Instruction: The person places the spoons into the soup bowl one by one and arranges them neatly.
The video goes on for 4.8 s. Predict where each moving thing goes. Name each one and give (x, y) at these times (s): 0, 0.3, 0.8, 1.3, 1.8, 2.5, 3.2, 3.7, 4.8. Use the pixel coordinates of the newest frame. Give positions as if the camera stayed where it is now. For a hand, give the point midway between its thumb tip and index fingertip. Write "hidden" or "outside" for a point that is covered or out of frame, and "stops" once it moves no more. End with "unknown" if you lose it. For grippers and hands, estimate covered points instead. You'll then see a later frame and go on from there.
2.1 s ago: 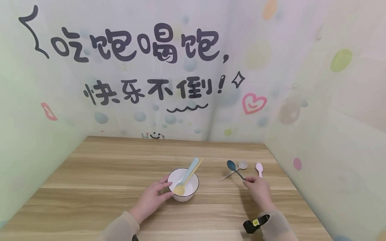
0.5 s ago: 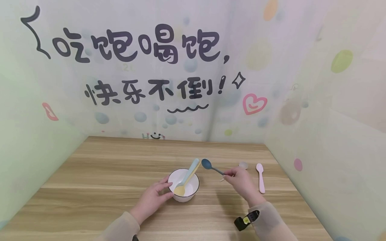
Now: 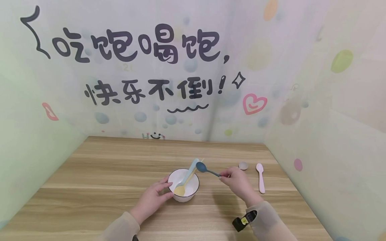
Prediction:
dark teal spoon: (210, 171) (208, 173) (203, 176) (199, 180) (196, 182) (192, 184) (191, 184) (190, 184) (189, 181)
right hand: (218, 178) (216, 179) (212, 180) (208, 182) (206, 184) (201, 183) (198, 180) (197, 179) (199, 171)

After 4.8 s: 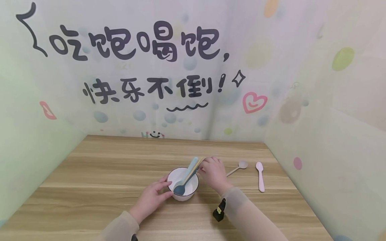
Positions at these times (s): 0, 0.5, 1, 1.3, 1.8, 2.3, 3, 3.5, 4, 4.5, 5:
right hand: (198, 170) (203, 168) (215, 167) (224, 166) (237, 165) (246, 166) (253, 168) (256, 170) (258, 172) (259, 174) (258, 177)

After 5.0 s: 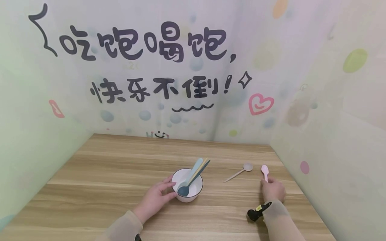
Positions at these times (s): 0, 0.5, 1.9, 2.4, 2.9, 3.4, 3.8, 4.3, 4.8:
pink spoon: (267, 179) (267, 179) (269, 179) (268, 180) (270, 180) (269, 179) (265, 177) (257, 171) (245, 164)
right hand: (264, 180) (266, 182) (267, 181) (267, 182) (267, 184) (267, 182) (263, 180) (256, 175) (243, 167)

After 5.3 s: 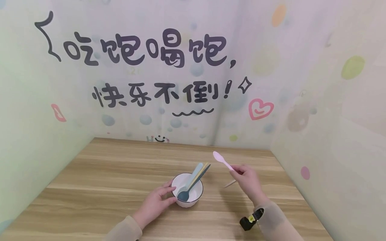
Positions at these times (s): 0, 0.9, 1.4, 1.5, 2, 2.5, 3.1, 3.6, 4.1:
pink spoon: (227, 164) (206, 178) (200, 184) (199, 184) (195, 187) stops
right hand: (229, 170) (213, 180) (207, 183) (205, 184) (199, 185) (198, 185) (198, 186) (198, 184) (197, 181)

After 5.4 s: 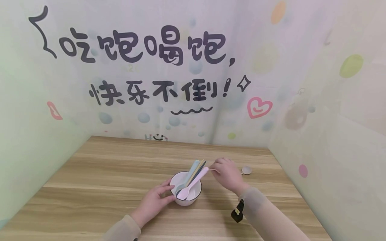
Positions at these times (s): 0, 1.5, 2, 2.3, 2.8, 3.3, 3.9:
gray-beige spoon: (243, 173) (243, 173) (243, 173) (243, 173) (239, 176) (238, 175) (234, 175)
right hand: (210, 170) (240, 166) (240, 170) (239, 173) (234, 177) stops

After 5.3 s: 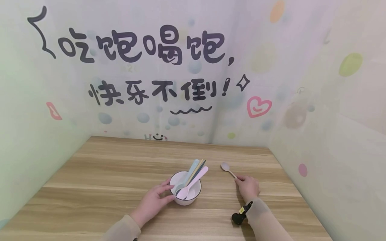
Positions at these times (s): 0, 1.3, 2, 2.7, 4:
gray-beige spoon: (232, 174) (233, 170) (228, 161) (216, 163) (206, 175)
right hand: (235, 179) (235, 174) (231, 166) (222, 167) (213, 177)

